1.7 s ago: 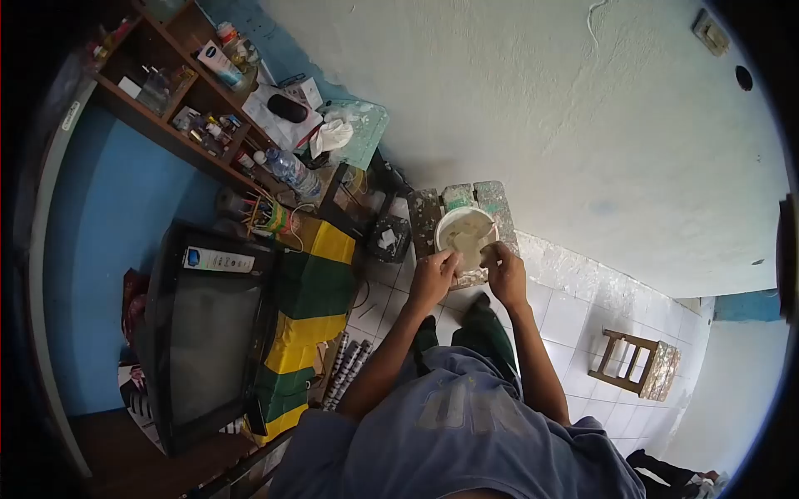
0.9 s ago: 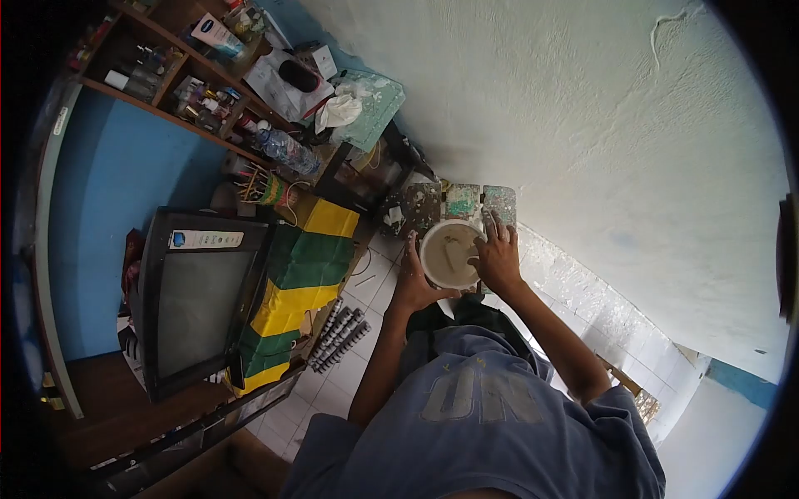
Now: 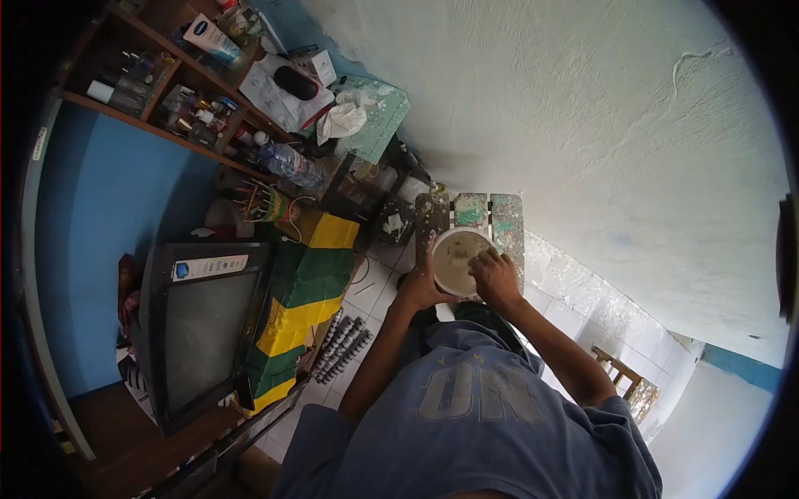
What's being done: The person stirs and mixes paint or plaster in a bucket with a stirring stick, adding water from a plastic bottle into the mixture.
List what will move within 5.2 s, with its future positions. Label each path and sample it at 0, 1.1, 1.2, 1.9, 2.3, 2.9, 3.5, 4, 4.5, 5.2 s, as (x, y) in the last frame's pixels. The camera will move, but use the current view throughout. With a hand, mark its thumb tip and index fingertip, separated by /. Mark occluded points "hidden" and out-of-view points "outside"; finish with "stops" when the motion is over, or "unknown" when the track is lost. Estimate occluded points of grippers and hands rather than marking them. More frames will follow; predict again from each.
white paint bucket: (462, 262) (452, 258) (453, 257) (454, 259) (453, 260) (455, 261) (446, 245) (442, 244) stops
paint-covered stirring stick: (467, 257) (455, 253) (452, 259) (450, 263) (457, 248) (462, 246) (459, 239) (446, 245) (436, 249) (444, 243)
left hand: (459, 300)/(430, 234) (446, 294)/(432, 229) (446, 295)/(432, 229) (449, 295)/(432, 229) (450, 297)/(433, 230) (450, 299)/(433, 233) (437, 281)/(426, 216) (434, 282)/(420, 217) stops
right hand: (472, 273)/(474, 266) (455, 262)/(450, 251) (457, 270)/(452, 260) (456, 274)/(450, 265) (463, 255)/(459, 246) (469, 252)/(465, 242) (466, 244)/(464, 234) (453, 252)/(452, 243) (441, 255)/(439, 247) (448, 247)/(447, 239)

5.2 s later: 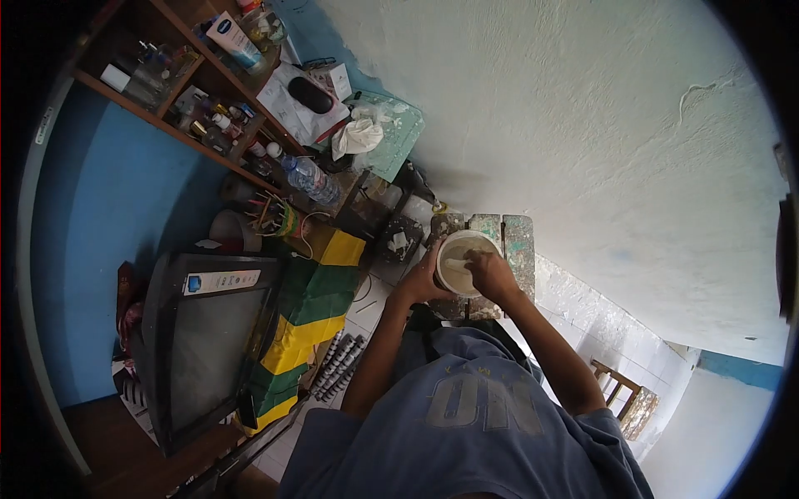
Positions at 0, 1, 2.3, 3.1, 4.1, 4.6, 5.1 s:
white paint bucket: (468, 263) (467, 263) (430, 260) (430, 260) (472, 260) stops
paint-covered stirring stick: (464, 262) (478, 243) hidden hidden (482, 246) stops
clear plastic water bottle: (311, 178) (311, 178) (303, 177) (360, 169) (510, 293) (507, 293) hidden
left hand: (455, 300)/(442, 235) (455, 300)/(433, 237) (328, 236)/(298, 216) (361, 252)/(328, 225) (469, 303)/(436, 245) stops
right hand: (469, 266)/(468, 258) (479, 252)/(490, 230) (294, 200)/(308, 158) (337, 209)/(349, 150) (510, 314)/(519, 278) (511, 314)/(516, 280) unknown

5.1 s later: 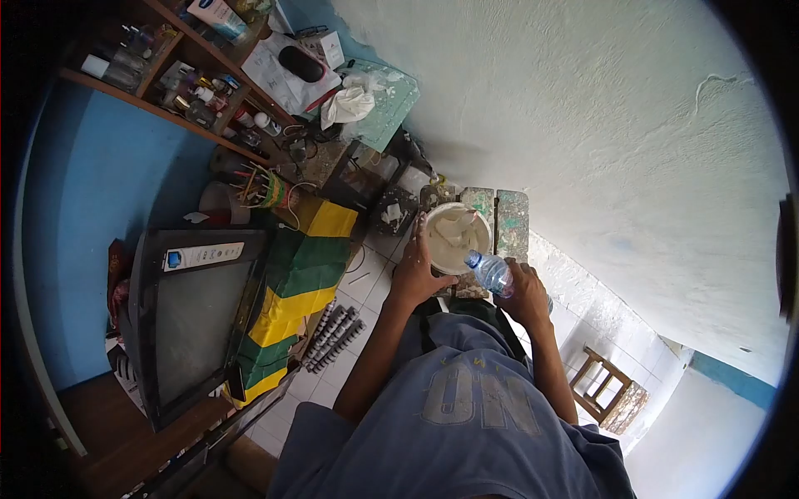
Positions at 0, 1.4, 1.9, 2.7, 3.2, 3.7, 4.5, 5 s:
white paint bucket: (457, 238) hidden (456, 239) (456, 238) (455, 238) (455, 238) (435, 238) (435, 238)
clear plastic water bottle: hidden (494, 276) (494, 275) (493, 272) (505, 270) (515, 275) (324, 170) (288, 143)

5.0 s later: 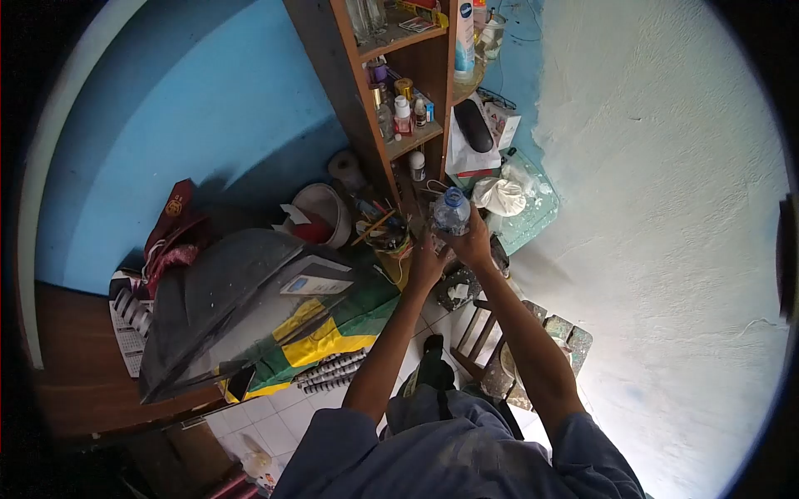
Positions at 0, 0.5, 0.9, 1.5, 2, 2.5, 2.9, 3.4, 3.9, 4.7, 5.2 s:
white paint bucket: (527, 359) (527, 359) (527, 359) (545, 366) stops
paint-covered stirring stick: hidden hidden hidden (563, 356) (540, 354) (545, 358) (548, 361) (530, 360) (534, 365) (529, 368) hidden
left hand: (448, 247)/(432, 220) (448, 250)/(431, 223) (462, 298)/(430, 266) (527, 405)/(525, 343) (532, 398)/(531, 340) stops
right hand: (438, 231)/(458, 202) (435, 241)/(456, 207) (537, 324)/(554, 289) (563, 364)/(570, 356) (537, 366)/(537, 364) (524, 365)/(525, 365) (553, 369)/(552, 368) (530, 370)/(532, 370) (538, 372)/(537, 373) (535, 375)/(534, 375) (540, 361)/(540, 360)

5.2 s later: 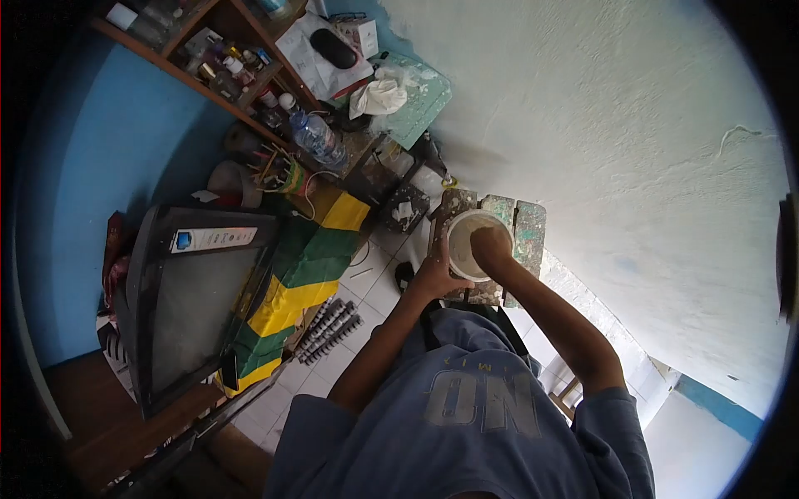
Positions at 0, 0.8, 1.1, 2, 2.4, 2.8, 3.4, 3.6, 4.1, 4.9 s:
paint-covered stirring stick: hidden hidden hidden hidden (477, 254) (480, 249) (484, 240) (479, 245) (466, 257) hidden
right hand: (478, 244)/(480, 245) (482, 239)/(484, 240) (470, 247)/(474, 249) (477, 239)/(478, 239) (485, 262)/(486, 264) (474, 239)/(477, 241) (490, 249)/(491, 251) (473, 243)/(475, 244) (473, 262)/(476, 262) (475, 257)/(475, 258)

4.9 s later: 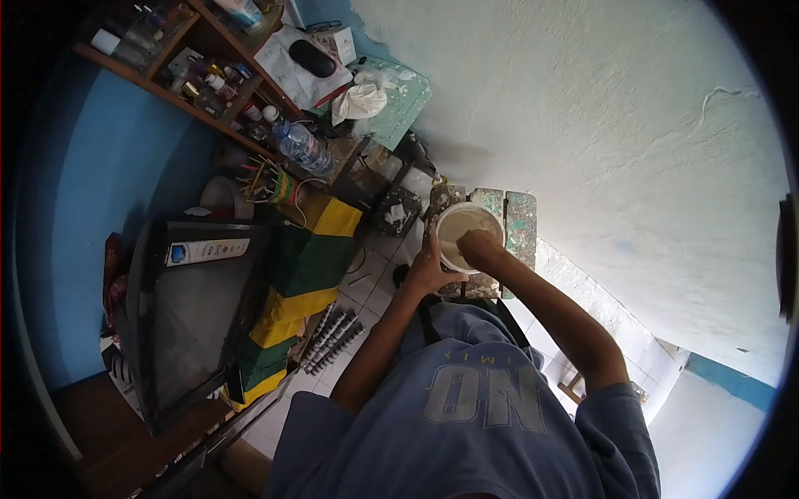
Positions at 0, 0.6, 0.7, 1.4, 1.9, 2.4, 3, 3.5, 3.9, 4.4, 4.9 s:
right hand: (466, 250)/(467, 251) (460, 240)/(463, 242) (461, 247)/(464, 249) (461, 239)/(462, 240) (479, 242)/(480, 244) (462, 243)/(468, 246) (464, 239)/(466, 240) (483, 236)/(484, 237) (460, 240)/(462, 239) (479, 236)/(481, 236) (465, 251)/(467, 250)

